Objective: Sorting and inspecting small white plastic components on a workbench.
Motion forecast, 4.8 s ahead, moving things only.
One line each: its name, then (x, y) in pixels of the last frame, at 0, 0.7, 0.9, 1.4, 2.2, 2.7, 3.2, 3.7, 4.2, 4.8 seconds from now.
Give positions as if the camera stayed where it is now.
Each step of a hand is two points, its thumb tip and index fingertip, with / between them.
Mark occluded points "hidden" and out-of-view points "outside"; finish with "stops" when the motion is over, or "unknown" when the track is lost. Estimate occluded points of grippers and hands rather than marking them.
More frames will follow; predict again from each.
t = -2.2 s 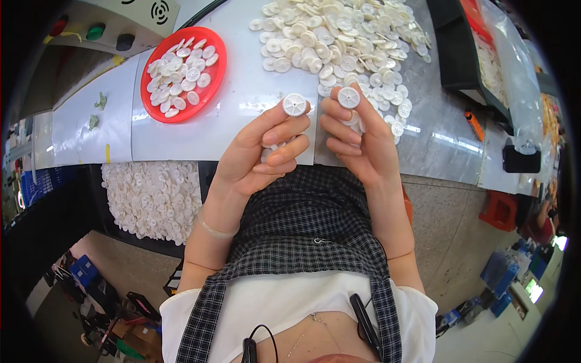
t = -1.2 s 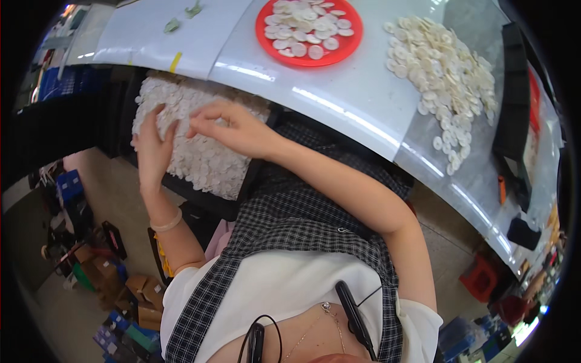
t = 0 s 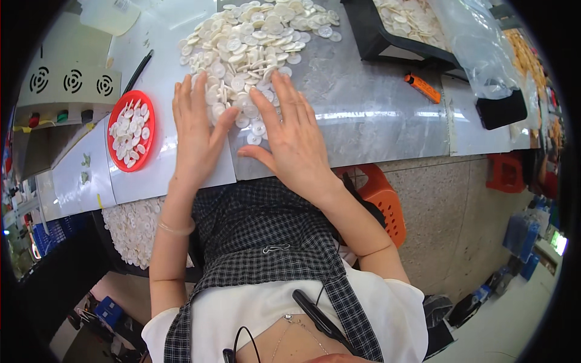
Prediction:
white plastic gear: hidden (231, 151) (232, 151) (227, 155) (221, 162) (206, 158) (201, 159) (195, 160) (189, 162) (192, 166)
white plastic gear: hidden hidden hidden (283, 121) (257, 143) (254, 146) (261, 145) (268, 145) (275, 144) (276, 143)
white plastic gear: hidden hidden hidden hidden hidden hidden hidden (226, 129) (207, 144) (216, 151)
left hand: (235, 110)/(204, 75) (227, 157)/(220, 151) (228, 162)/(221, 152) (236, 163)/(225, 147) (232, 178)/(220, 153) (210, 167)/(210, 146) (221, 150)/(212, 134) (225, 138)/(216, 130) (206, 153)/(196, 157) (227, 165)/(215, 141)
right hand: (245, 151)/(256, 90) (278, 139)/(277, 129) (274, 136)/(276, 128) (285, 128)/(290, 123) (263, 138)/(253, 127) (259, 138)/(248, 129) (246, 140)/(242, 124) (244, 139)/(243, 126) (240, 150)/(245, 133) (241, 154)/(242, 125)

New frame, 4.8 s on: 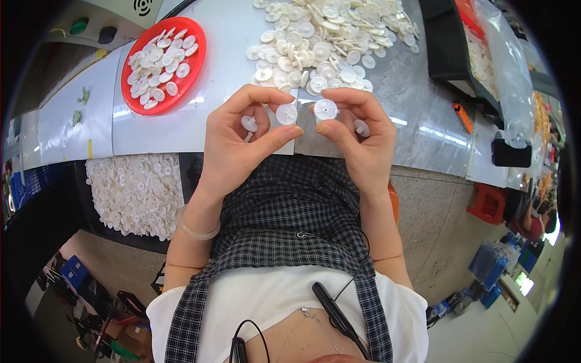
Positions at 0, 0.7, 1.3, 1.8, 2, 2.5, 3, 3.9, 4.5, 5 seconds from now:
white plastic gear: (249, 123) (160, 120) hidden hidden hidden hidden hidden hidden hidden hidden
white plastic gear: (361, 128) hidden hidden hidden (343, 121) (338, 127) (337, 124) (342, 119) stops
white plastic gear: (287, 114) (186, 86) hidden hidden hidden hidden hidden hidden hidden hidden
white plastic gear: (325, 110) (174, 48) hidden hidden hidden hidden hidden hidden hidden hidden
white plastic gear: hidden hidden (260, 101) (255, 106) (243, 102) (246, 112) (251, 114) (242, 129) (236, 139) hidden
white plastic gear: hidden hidden hidden (333, 94) (319, 96) (307, 104) (307, 103) hidden hidden hidden
white plastic gear: hidden hidden hidden hidden hidden hidden hidden (268, 97) (256, 105) (231, 124)
white plastic gear: hidden hidden hidden hidden hidden hidden hidden (290, 92) (317, 90) (313, 97)
left hand: (295, 134)/(288, 103) (203, 96)/(181, 75) (263, 112)/(258, 91) (254, 111)/(244, 104) (236, 106)/(240, 103) (232, 106)/(256, 101) (236, 107)/(260, 100) (270, 115)/(264, 96) (244, 92)/(257, 95) (256, 110)/(269, 94)
right hand: (316, 127)/(325, 96) (176, 50)/(186, 30) (294, 111)/(295, 99) (334, 93)/(323, 83) (312, 110)/(304, 85) (291, 123)/(289, 86) (293, 119)/(303, 79) (300, 99)/(297, 82) (306, 108)/(307, 77) (298, 117)/(303, 86)

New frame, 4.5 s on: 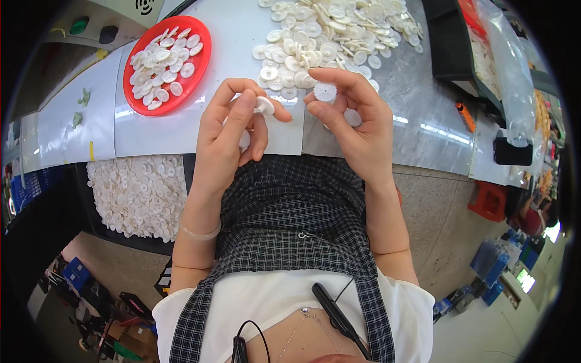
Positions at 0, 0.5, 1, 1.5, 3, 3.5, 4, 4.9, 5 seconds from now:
white plastic gear: (264, 106) (238, 125) (256, 132) (252, 128) hidden hidden hidden hidden hidden
white plastic gear: (325, 91) (320, 98) (342, 95) (353, 94) hidden hidden hidden hidden hidden
white plastic gear: hidden hidden hidden hidden (272, 78) (264, 97) (267, 98) hidden hidden
white plastic gear: hidden hidden hidden hidden (327, 105) (329, 108) (359, 101) (368, 94) (366, 95)
white plastic gear: hidden hidden hidden hidden hidden hidden hidden (339, 78) (357, 78)
left hand: (253, 93)/(265, 95) (265, 111)/(276, 95) (275, 144)/(294, 90) (260, 140)/(286, 89) (270, 78)/(262, 73) (252, 94)/(271, 105) (254, 98)/(270, 110) (293, 88)/(286, 79) (294, 88)/(287, 81)
right hand: (314, 109)/(315, 78) (306, 118)/(311, 86) (328, 106)/(332, 78) (332, 97)/(337, 81) (302, 113)/(306, 89) (299, 120)/(307, 101) (343, 92)/(341, 92) (334, 89)/(337, 67) (349, 86)/(346, 65)

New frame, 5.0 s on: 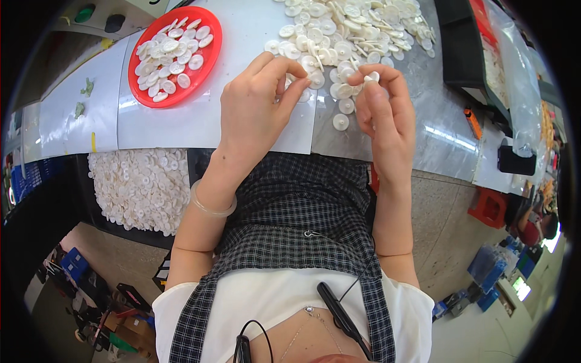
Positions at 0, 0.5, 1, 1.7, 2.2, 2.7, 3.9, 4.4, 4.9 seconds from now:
white plastic gear: (380, 97) (367, 104) (361, 104) hidden hidden hidden hidden hidden hidden
white plastic gear: (308, 77) (282, 84) (253, 76) hidden hidden hidden hidden hidden hidden
white plastic gear: (371, 79) (331, 95) (328, 99) hidden hidden hidden hidden hidden hidden
white plastic gear: hidden hidden (283, 86) (283, 86) (285, 86) (292, 88) (226, 83) hidden hidden
white plastic gear: hidden hidden hidden (319, 84) (330, 90) (353, 87) hidden hidden hidden
white plastic gear: hidden hidden (302, 94) (302, 94) (302, 94) hidden (302, 93) (300, 89) (320, 88)
left hand: (306, 85)/(299, 77) (271, 85)/(290, 94) (234, 72)/(261, 77) (278, 94)/(276, 79) (285, 103)/(279, 76) (297, 105)/(287, 80) (228, 70)/(243, 72) (279, 82)/(271, 76) (255, 80)/(288, 79)
right hand: (363, 87)/(361, 66) (320, 112)/(328, 82) (315, 118)/(322, 87) (329, 87)/(334, 82) (336, 94)/(337, 89) (361, 88)/(335, 86) (313, 99)/(316, 92) (311, 95)/(316, 93) (336, 85)/(300, 88)

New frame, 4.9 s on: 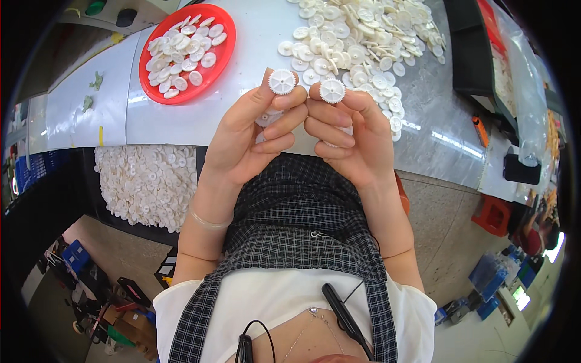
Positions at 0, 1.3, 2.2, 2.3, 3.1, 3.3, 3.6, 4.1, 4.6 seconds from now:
white plastic gear: (281, 82) (267, 100) hidden hidden hidden hidden hidden hidden hidden
white plastic gear: (332, 91) (423, 136) hidden hidden hidden hidden hidden hidden hidden
white plastic gear: hidden (313, 78) (297, 82) (297, 82) (287, 102) hidden hidden hidden hidden
white plastic gear: (352, 125) (352, 125) (343, 126) (343, 125) (357, 107) (364, 109) (417, 131) hidden hidden
left hand: (267, 80)/(300, 80) (249, 68)/(270, 87) (286, 79)/(299, 91) (284, 80)/(298, 92) (273, 75)/(291, 102) (273, 71)/(291, 98) (304, 71)/(309, 73) (350, 96)/(339, 89) (322, 95)/(311, 107)
right hand: (348, 89)/(312, 90) (444, 117)/(430, 123) (348, 132)/(352, 125) (348, 131)/(352, 125) (362, 104)/(339, 105) (370, 104)/(350, 108) (427, 118)/(410, 119) (363, 118)/(367, 108) (365, 119)/(361, 114)

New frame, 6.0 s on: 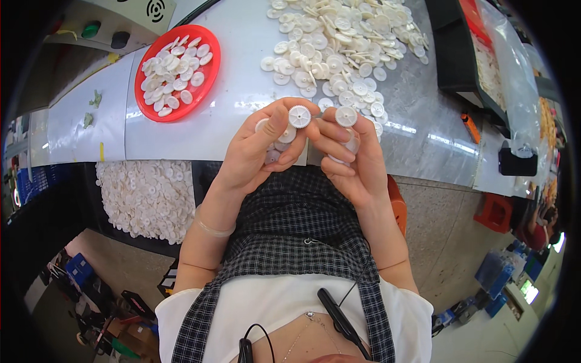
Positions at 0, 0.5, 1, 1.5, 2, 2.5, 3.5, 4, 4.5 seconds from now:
white plastic gear: (299, 116) (267, 121) hidden hidden hidden hidden hidden hidden hidden
white plastic gear: (346, 116) (324, 123) hidden hidden hidden hidden hidden hidden hidden
white plastic gear: hidden hidden (326, 105) (326, 105) (326, 105) (320, 113) (319, 123) hidden hidden
white plastic gear: hidden hidden hidden (373, 138) (373, 138) (380, 127) (376, 135) (396, 139) (404, 137)
left hand: (276, 104)/(314, 109) (240, 110)/(281, 111) (113, 182)/(117, 172) (258, 133)/(259, 118) (326, 117)/(317, 98) (317, 122)/(315, 110) (305, 115)/(330, 107) (344, 127)/(348, 109) (350, 123)/(345, 117)
right hand: (350, 109)/(337, 119) (329, 112)/(316, 129) (147, 184)/(149, 181) (281, 214)/(274, 204) (367, 141)/(390, 126) (372, 133)/(391, 121) (370, 145)/(392, 123) (383, 149)/(420, 131) (387, 149)/(427, 128)

